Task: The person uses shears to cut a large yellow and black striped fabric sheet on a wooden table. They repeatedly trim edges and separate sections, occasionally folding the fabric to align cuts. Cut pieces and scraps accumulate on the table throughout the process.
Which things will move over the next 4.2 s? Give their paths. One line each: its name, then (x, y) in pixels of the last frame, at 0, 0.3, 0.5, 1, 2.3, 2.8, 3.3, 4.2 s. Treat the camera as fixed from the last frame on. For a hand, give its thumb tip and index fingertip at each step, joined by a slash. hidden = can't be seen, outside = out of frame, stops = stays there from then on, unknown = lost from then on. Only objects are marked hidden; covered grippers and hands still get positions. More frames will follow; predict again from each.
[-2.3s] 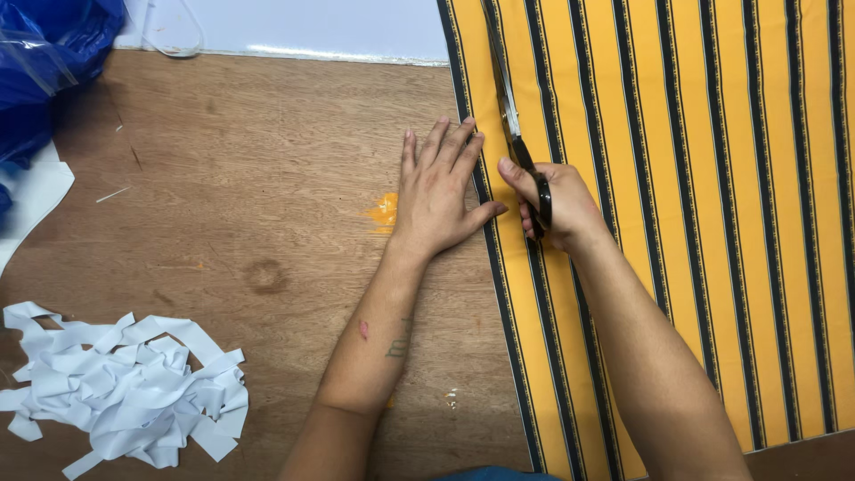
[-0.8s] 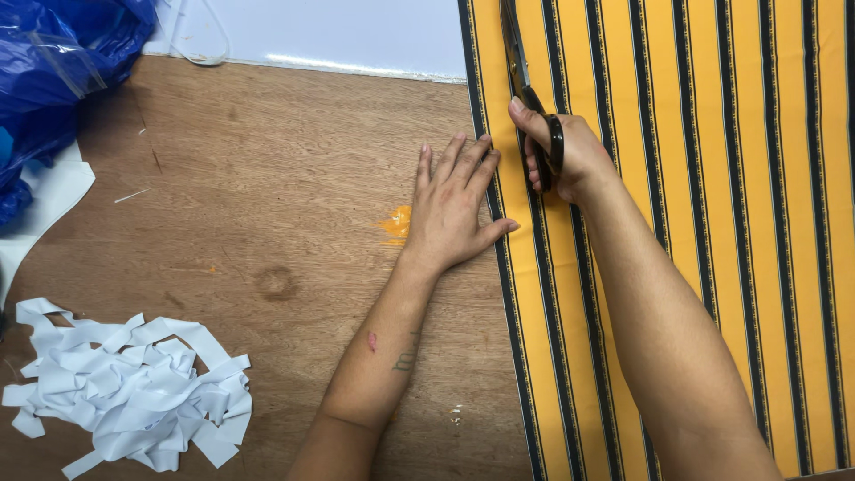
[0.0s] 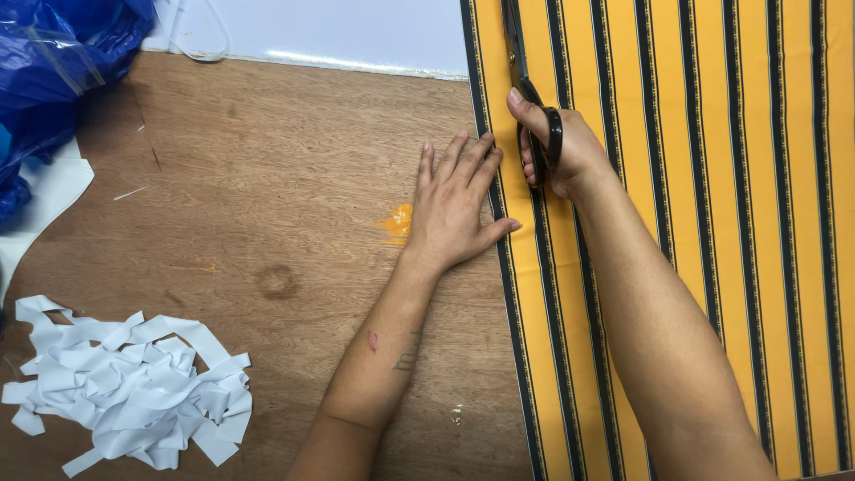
black-handled shears: (520, 64) (528, 69) (542, 120) (713, 456) outside (766, 453) outside (608, 479)
narrow yellow and black fabric strip: (517, 220) (517, 220) (517, 220) (535, 339) hidden hidden hidden hidden
left hand: (518, 227)/(495, 152) (520, 229)/(498, 155) (519, 229)/(498, 153) (477, 286)/(470, 283) outside (567, 432)/(562, 387) (575, 433)/(567, 378) (573, 438)/(563, 382)
right hand: (512, 93)/(526, 140) (508, 99)/(532, 138) (540, 158)/(551, 192) outside outside outside outside outside

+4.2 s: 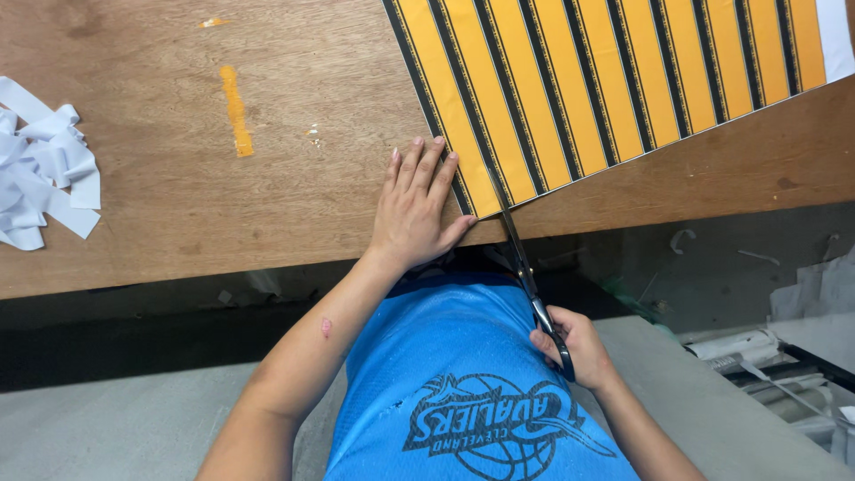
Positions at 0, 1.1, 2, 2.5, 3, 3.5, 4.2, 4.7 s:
black-handled shears: (525, 274) (521, 243) (508, 198) (512, 198) (496, 154) (492, 148) (475, 123) (479, 125)
left hand: (471, 217)/(452, 153) (478, 221)/(451, 154) (476, 219)/(450, 151) (477, 217)/(449, 148) (475, 216)/(449, 148) (473, 210)/(447, 143) (432, 96)/(400, 19) (434, 88)/(401, 14)
right hand: (529, 336)/(543, 341) (524, 298)/(533, 308) (509, 251)/(520, 269) (507, 252)/(523, 268) (503, 208)/(512, 231) (488, 205)/(503, 223) (480, 178)/(494, 202) (473, 180)/(492, 201)

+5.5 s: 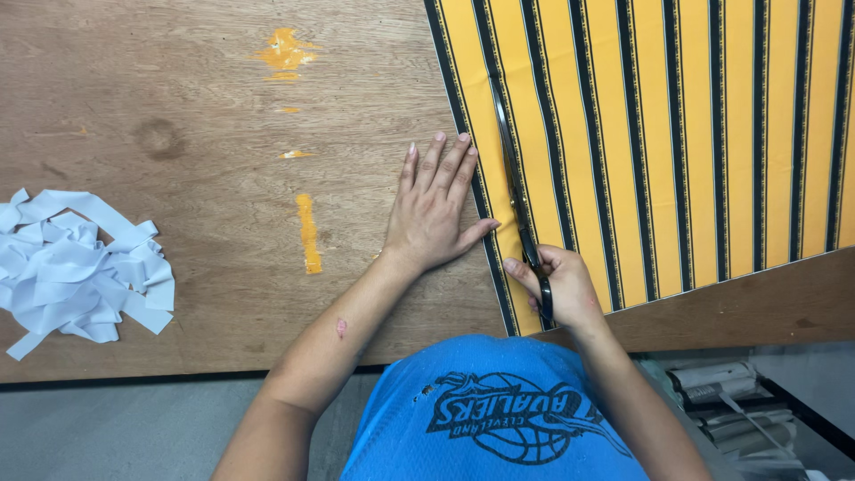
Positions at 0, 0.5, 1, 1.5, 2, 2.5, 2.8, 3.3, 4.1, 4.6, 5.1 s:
black-handled shears: (518, 208) (514, 164) (512, 157) (508, 110) (497, 114) (498, 93) (497, 89) (488, 54) (481, 27) (477, 21) outside
left hand: (497, 224)/(470, 149) (496, 223)/(470, 148) (494, 220)/(468, 145) (493, 219)/(469, 142) (482, 185)/(460, 119) (456, 50)/outside (455, 48)/outside (456, 49)/outside (456, 45)/outside (455, 44)/outside (451, 41)/outside
right hand: (508, 264)/(526, 282) (511, 220)/(519, 241) (505, 216)/(513, 233) (506, 162)/(516, 191) (496, 167)/(507, 195) (491, 146)/(504, 178) (482, 153)/(505, 181) (481, 105)/(496, 142) (476, 77)/(489, 120) (469, 73)/(484, 114) (465, 12)/(481, 66)

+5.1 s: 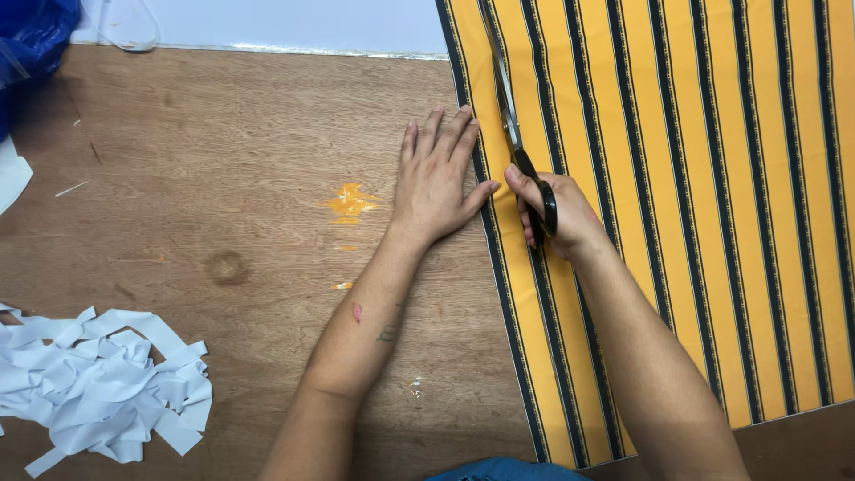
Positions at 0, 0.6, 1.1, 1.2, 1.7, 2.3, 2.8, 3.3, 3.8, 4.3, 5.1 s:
black-handled shears: (513, 131) (513, 124) (506, 91) (506, 85) (506, 85) (501, 74) (495, 38) (497, 32) (498, 16) (700, 317) (777, 405)
narrow yellow and black fabric strip: (505, 214) (505, 214) (505, 214) (505, 214) (505, 214) (505, 214) (505, 214) (505, 214) (505, 214) (520, 246) (471, 406)
left hand: (493, 184)/(472, 119) (494, 183)/(473, 119) (496, 183)/(474, 119) (497, 184)/(475, 120) (497, 184)/(473, 120) (496, 183)/(470, 120) (496, 181)/(472, 117) (497, 181)/(472, 115) (501, 180)/(477, 115) (502, 243)/(502, 239) (452, 419)/(462, 409)
right hand: (510, 169)/(522, 207) (501, 170)/(512, 197) (505, 126)/(521, 169) (503, 120)/(520, 163) (495, 128)/(521, 162) (490, 116)/(514, 149) (493, 74)/(512, 123) (490, 68)/(513, 112) (482, 48)/(508, 86) (664, 364)/(664, 372) (713, 408)/(699, 420)

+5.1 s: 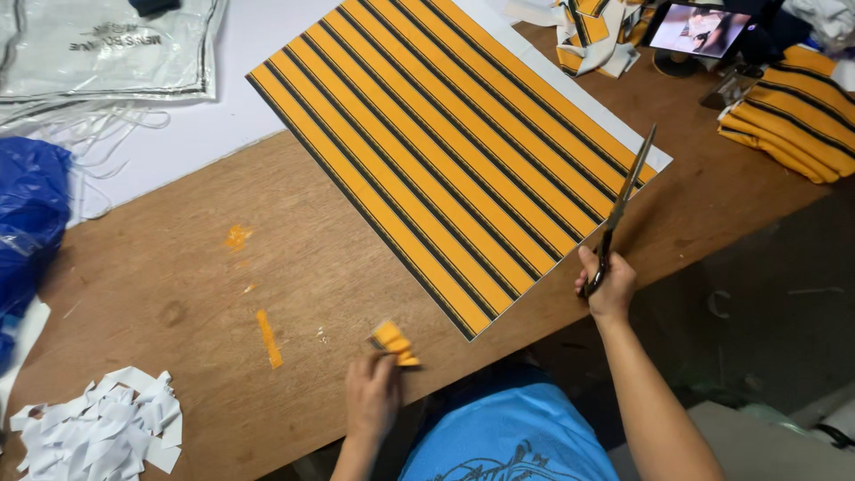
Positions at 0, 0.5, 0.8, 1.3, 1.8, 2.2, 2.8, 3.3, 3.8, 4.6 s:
black-handled shears: (616, 216) (687, 191) (703, 172) (699, 163) (686, 170) (668, 159) (656, 151) (659, 173) (657, 183) (663, 176)
large yellow and black striped fabric sheet: (454, 147) (454, 147) (454, 147) (454, 147) (437, 143) (430, 140) (420, 147) (432, 149) (439, 219) (438, 229)
narrow yellow and black fabric strip: (391, 347) (337, 326) (470, 301) (585, 32) hidden hidden hidden hidden hidden hidden
left hand: (393, 374)/(393, 359) (330, 319)/(330, 314) (455, 291)/(460, 284) (533, 52)/(512, 47) (406, 182)/(378, 160) (372, 212)/(345, 190) (382, 210)/(349, 192) (374, 223)/(349, 203) (505, 333)/(506, 331) (400, 110)/(396, 99)
right hand: (583, 251)/(590, 270) (637, 240)/(644, 255) (641, 224)/(648, 236) (639, 221)/(647, 232) (632, 226)/(639, 234) (624, 208)/(631, 224) (623, 177)/(629, 194) (618, 203)/(625, 223) (618, 215)/(624, 233) (626, 211)/(638, 231)

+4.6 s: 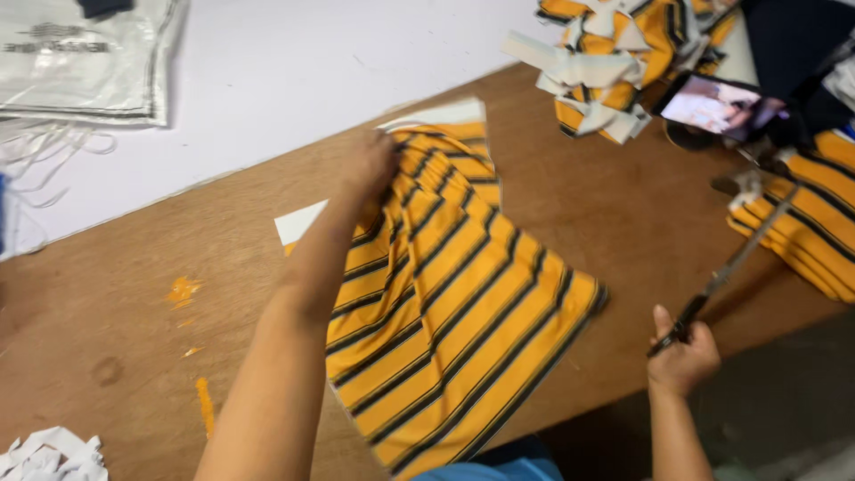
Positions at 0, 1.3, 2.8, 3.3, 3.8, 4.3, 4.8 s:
black-handled shears: (715, 283) (591, 265) (591, 265) (591, 265) (591, 265) (626, 275) (636, 324)
large yellow and black striped fabric sheet: (434, 287) (254, 211) (229, 91) (330, 123) (374, 174) (408, 250) (419, 265)
left hand: (398, 153)/(394, 138) (331, 348)/(315, 341) outside (277, 310)/(282, 297) (329, 373)/(332, 364) (400, 465)/(388, 443) (406, 472)/(399, 462)
right hand: (660, 304)/(672, 331) (553, 256)/(562, 226) (476, 45)/(458, 41) (482, 187)/(479, 177) (510, 285)/(510, 248) (624, 319)/(650, 307) (642, 360)/(652, 368)

